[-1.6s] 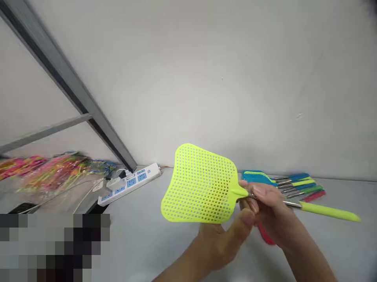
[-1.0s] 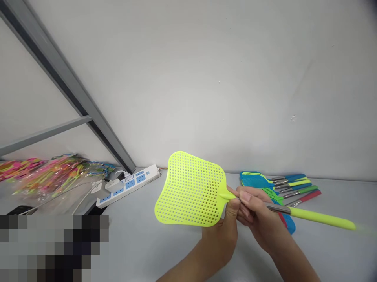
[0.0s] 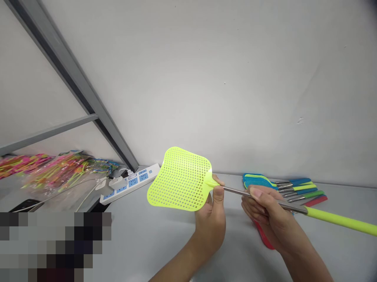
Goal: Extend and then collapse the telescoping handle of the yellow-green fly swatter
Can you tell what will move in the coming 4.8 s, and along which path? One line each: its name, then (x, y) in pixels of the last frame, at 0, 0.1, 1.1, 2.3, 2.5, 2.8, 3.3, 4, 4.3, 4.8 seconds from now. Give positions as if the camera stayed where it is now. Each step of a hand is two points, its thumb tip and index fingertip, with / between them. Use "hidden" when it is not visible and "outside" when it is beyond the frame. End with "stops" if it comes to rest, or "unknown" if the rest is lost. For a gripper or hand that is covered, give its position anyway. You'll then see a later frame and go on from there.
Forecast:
yellow-green telescoping fly swatter: (233, 190) (233, 190) (226, 197) (227, 191) (229, 190) (225, 190) (222, 190) (213, 191) (211, 188) (216, 187)
left hand: (218, 185)/(224, 182) (219, 187)/(224, 183) (200, 188)/(220, 187) (205, 183)/(222, 181) (209, 181)/(223, 182) (209, 181)/(224, 182) (209, 182)/(228, 183) (198, 180)/(212, 184) (185, 170)/(197, 176) (181, 168)/(193, 172)
right hand: (249, 188)/(265, 211) (249, 188)/(266, 212) (235, 190)/(240, 216) (237, 182)/(239, 209) (237, 182)/(238, 208) (230, 185)/(233, 210) (226, 186)/(230, 209) (220, 188)/(227, 209) (222, 189)/(230, 209) (226, 187)/(237, 206)

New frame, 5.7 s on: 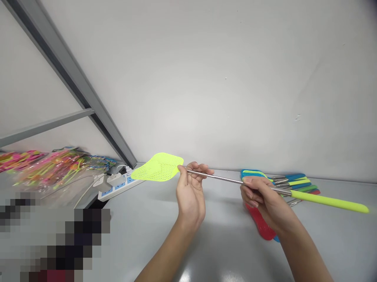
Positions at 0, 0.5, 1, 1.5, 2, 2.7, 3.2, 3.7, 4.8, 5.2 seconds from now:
yellow-green telescoping fly swatter: (229, 180) (232, 182) (235, 184) (236, 183) (231, 186) (212, 193) (207, 193) (211, 190) (216, 186) (220, 180)
left hand: (182, 164)/(197, 166) (183, 167)/(202, 167) (183, 167)/(204, 165) (179, 169)/(196, 161) (184, 171)/(203, 169) (194, 172)/(193, 175) (186, 169)/(182, 176) (176, 164)/(170, 171) (164, 159)/(158, 167) (181, 158)/(182, 162)
right hand: (244, 179)/(258, 199) (244, 180)/(252, 202) (248, 185)/(248, 204) (253, 182)/(258, 205) (242, 180)/(250, 207) (217, 192)/(225, 210) (212, 192)/(224, 207) (219, 190)/(235, 205) (238, 186)/(259, 201) (254, 179)/(273, 200)

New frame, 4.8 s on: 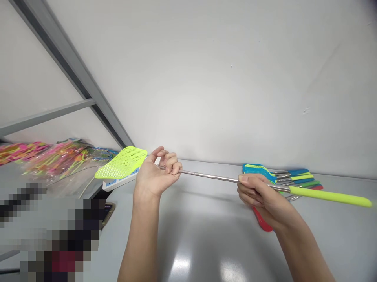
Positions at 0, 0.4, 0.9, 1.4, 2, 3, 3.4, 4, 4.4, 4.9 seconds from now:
yellow-green telescoping fly swatter: (217, 178) (221, 172) (222, 174) (215, 177) (209, 181) (202, 180) (195, 177) (207, 178) (213, 180) (218, 180)
left hand: (165, 151)/(159, 159) (182, 149)/(183, 153) (219, 161)/(236, 175) (223, 163)/(248, 183) (235, 173)/(248, 214) (235, 175)/(256, 210) (226, 169)/(251, 198) (218, 163)/(255, 194) (219, 165)/(259, 194) (213, 162)/(249, 190)
right hand: (240, 178)/(261, 194) (257, 172)/(275, 193) (262, 173)/(279, 197) (256, 175)/(271, 202) (245, 179)/(256, 208) (239, 179)/(255, 205) (237, 175)/(248, 195) (246, 174)/(261, 194) (250, 176)/(271, 196) (267, 176)/(290, 197)

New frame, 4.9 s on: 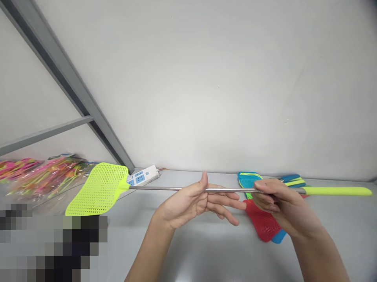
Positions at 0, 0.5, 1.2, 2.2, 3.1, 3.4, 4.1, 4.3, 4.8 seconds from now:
yellow-green telescoping fly swatter: (212, 190) (214, 189) (213, 190) (212, 185) (217, 187) (210, 201) (212, 204) (212, 204) (208, 205)
left hand: (207, 173)/(240, 198) (204, 173)/(233, 201) (199, 174)/(226, 201) (197, 171)/(222, 193) (186, 182)/(196, 185) (196, 197)/(199, 197) (204, 203)/(209, 199) (205, 204)/(209, 202) (206, 205)/(210, 202)
right hand: (256, 184)/(277, 203) (258, 182)/(279, 203) (265, 182)/(289, 203) (268, 177)/(286, 203) (253, 182)/(263, 194) (243, 204)/(247, 217) (245, 204)/(245, 218) stops

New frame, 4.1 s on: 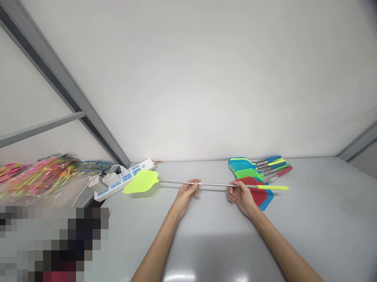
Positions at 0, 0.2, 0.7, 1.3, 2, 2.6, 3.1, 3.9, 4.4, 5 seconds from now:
yellow-green telescoping fly swatter: (205, 184) (205, 184) (202, 185) (191, 181) (180, 185) (169, 210) (168, 206) (168, 205) (169, 200) (165, 202)
left hand: (197, 184)/(202, 181) (199, 184)/(203, 183) (200, 184)/(203, 183) (187, 178)/(192, 179) (192, 181)/(202, 186) (214, 195)/(217, 219) (212, 195)/(207, 217) (211, 193)/(204, 210) (205, 190)/(196, 208) (213, 191)/(205, 208)
right hand: (234, 181)/(233, 192) (233, 182)/(232, 193) (233, 181)/(232, 191) (229, 182)/(229, 195) (229, 184)/(226, 199) (216, 197)/(221, 215) (216, 196)/(227, 209) (223, 191)/(236, 201) (232, 186)/(245, 197) (227, 190)/(236, 205)

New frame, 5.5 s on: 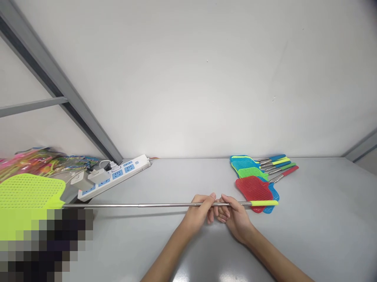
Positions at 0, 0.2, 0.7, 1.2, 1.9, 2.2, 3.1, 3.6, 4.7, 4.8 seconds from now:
yellow-green telescoping fly swatter: (156, 205) (157, 206) (157, 208) (158, 206) (159, 205) (163, 204) (161, 207) (164, 201) (161, 201) (161, 201)
left hand: (216, 193)/(217, 217) (216, 193)/(220, 220) (217, 194)/(223, 219) (216, 195)/(221, 220) (215, 195)/(221, 217) (214, 193)/(225, 210) (215, 192)/(226, 209) (214, 192)/(226, 211) (211, 192)/(213, 212) (211, 193)/(212, 212)
right hand: (222, 194)/(230, 215) (222, 195)/(231, 216) (224, 191)/(228, 213) (224, 193)/(228, 212) (223, 192)/(228, 213) (224, 191)/(229, 212) (222, 191)/(228, 211) (222, 193)/(227, 214) (223, 190)/(234, 204) (224, 190)/(235, 204)

